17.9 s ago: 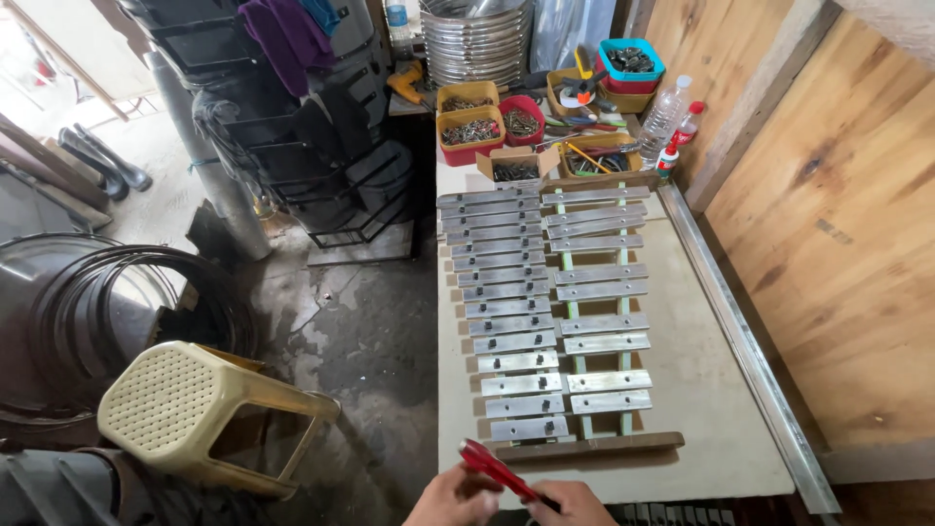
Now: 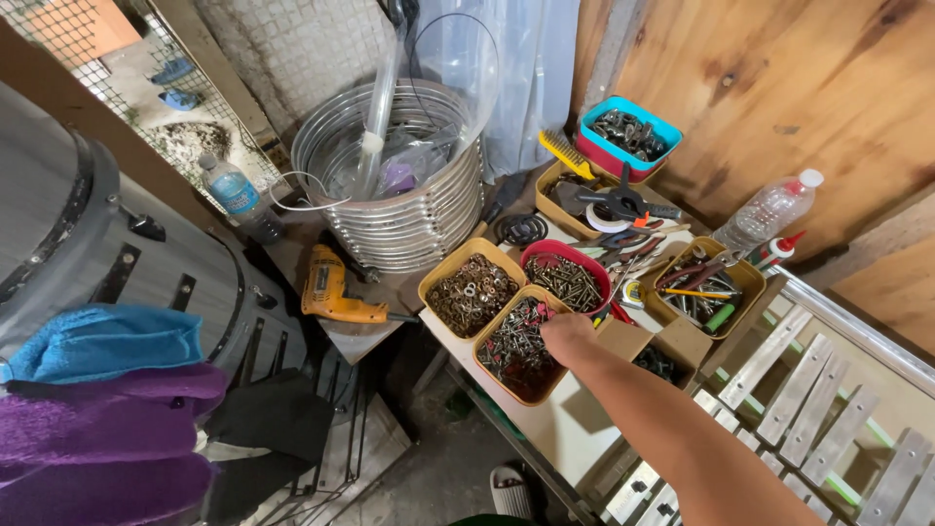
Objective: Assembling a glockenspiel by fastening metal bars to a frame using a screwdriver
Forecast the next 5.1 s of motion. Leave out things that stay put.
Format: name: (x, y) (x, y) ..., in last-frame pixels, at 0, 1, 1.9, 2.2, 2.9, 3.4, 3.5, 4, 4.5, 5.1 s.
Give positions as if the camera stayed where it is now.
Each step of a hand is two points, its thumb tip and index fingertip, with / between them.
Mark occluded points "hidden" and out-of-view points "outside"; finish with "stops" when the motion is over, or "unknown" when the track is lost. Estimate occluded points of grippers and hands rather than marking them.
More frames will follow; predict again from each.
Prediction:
right hand: (557, 338)/(561, 346) outside outside outside outside outside outside outside outside outside

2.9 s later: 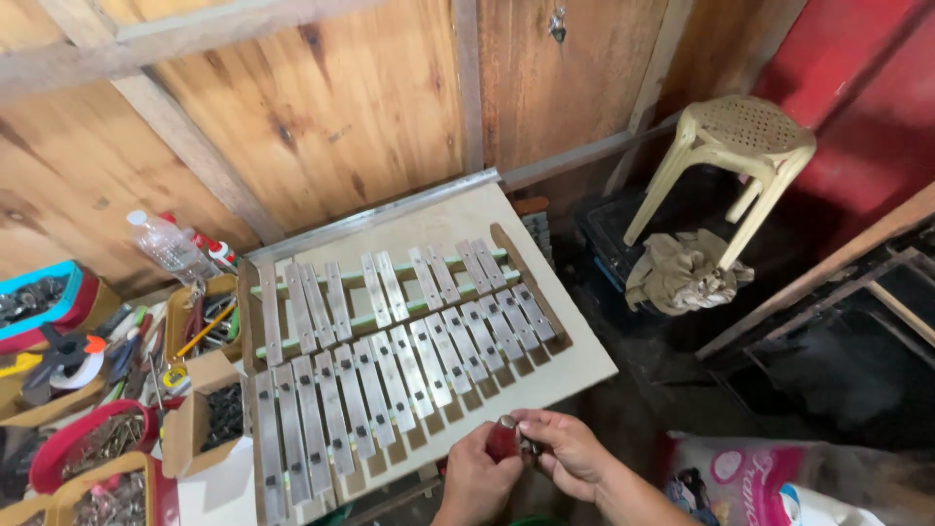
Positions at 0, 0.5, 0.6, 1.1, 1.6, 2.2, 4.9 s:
red-handled screwdriver: (501, 443) (465, 401) (455, 386) (496, 340) (518, 356) (528, 408) (547, 329)
handful of small dark screws: (529, 447) (498, 404) (499, 390) (545, 348) (550, 358) hidden hidden
left hand: (519, 452)/(511, 452) (481, 415)/(481, 407) (476, 398)/(472, 396) (511, 332)/(507, 351) (528, 347)/(526, 372) (549, 410)/(548, 414) (550, 311)/(528, 321)
right hand: (521, 424)/(512, 415) (494, 384)/(487, 377) (496, 374)/(488, 369) (532, 338)/(522, 340) (545, 355)/(537, 359) (538, 395)/(524, 395) outside

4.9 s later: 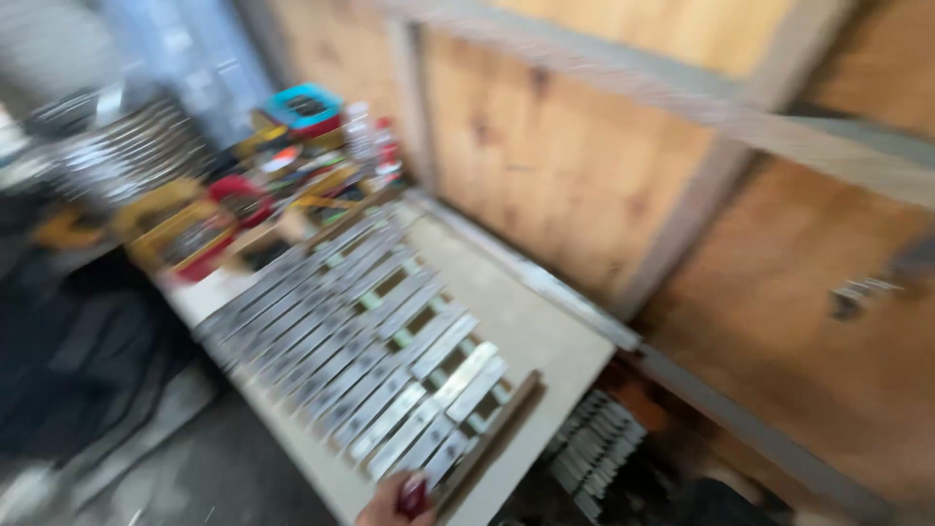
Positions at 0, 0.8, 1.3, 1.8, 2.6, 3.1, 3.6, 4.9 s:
red-handled screwdriver: (412, 500) outside (348, 432) (351, 422) (404, 441) (393, 445) (346, 498) outside
handful of small dark screws: hidden outside hidden hidden (482, 445) (479, 450) (444, 483) hidden
left hand: (436, 495)/(418, 470) outside (364, 445)/(363, 437) (359, 445)/(360, 436) (415, 451)/(406, 446) (412, 451)/(413, 455) (371, 504)/(370, 503) outside
right hand: (929, 190)/(932, 185) outside (374, 413)/(378, 414) (418, 395)/(424, 388) (478, 415)/(473, 410) (476, 417)/(465, 417) (471, 436)/(430, 444) (219, 361)/(225, 369)

